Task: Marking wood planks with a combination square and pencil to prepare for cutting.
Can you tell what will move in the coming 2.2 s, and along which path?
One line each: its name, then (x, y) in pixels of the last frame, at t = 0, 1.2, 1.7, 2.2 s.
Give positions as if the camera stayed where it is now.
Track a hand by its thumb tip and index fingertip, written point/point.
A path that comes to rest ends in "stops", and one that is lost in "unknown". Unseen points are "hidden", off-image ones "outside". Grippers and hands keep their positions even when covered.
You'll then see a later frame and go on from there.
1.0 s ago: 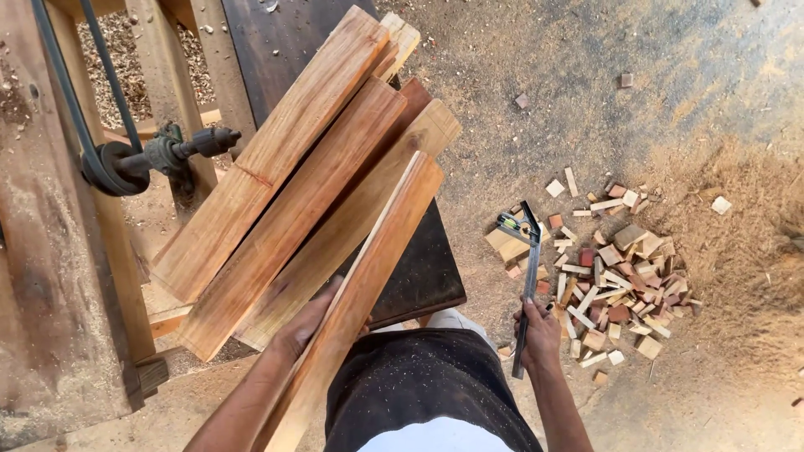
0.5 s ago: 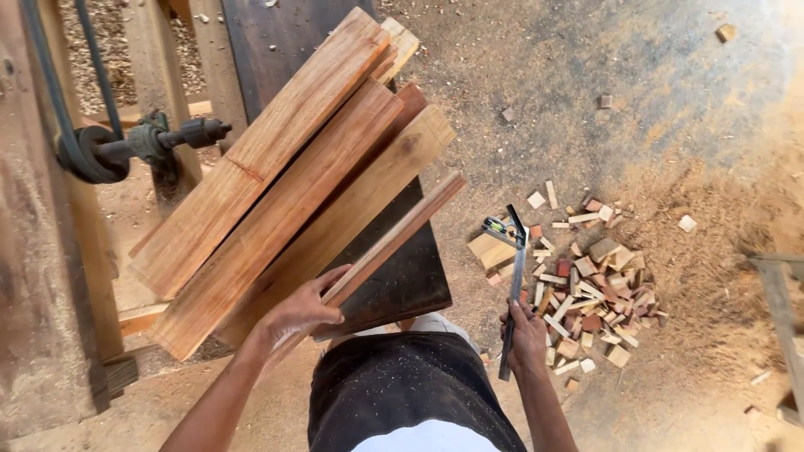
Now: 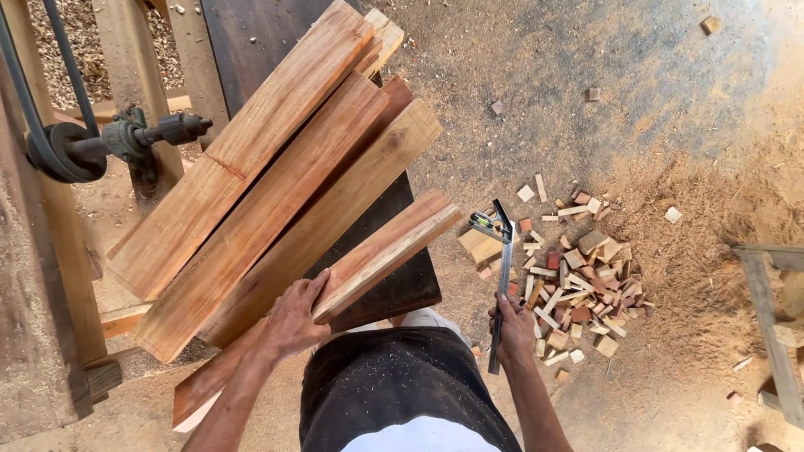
reddish wood plank: (322, 309) (348, 291) (364, 255) (342, 225)
metal combination square: (504, 269) (561, 254) hidden hidden
left hand: (324, 333)/(323, 272) (345, 294)/(345, 279) (361, 254)/(362, 248) (362, 233)/(357, 208)
right hand: (502, 298)/(496, 298) (555, 285)/(551, 287) unknown

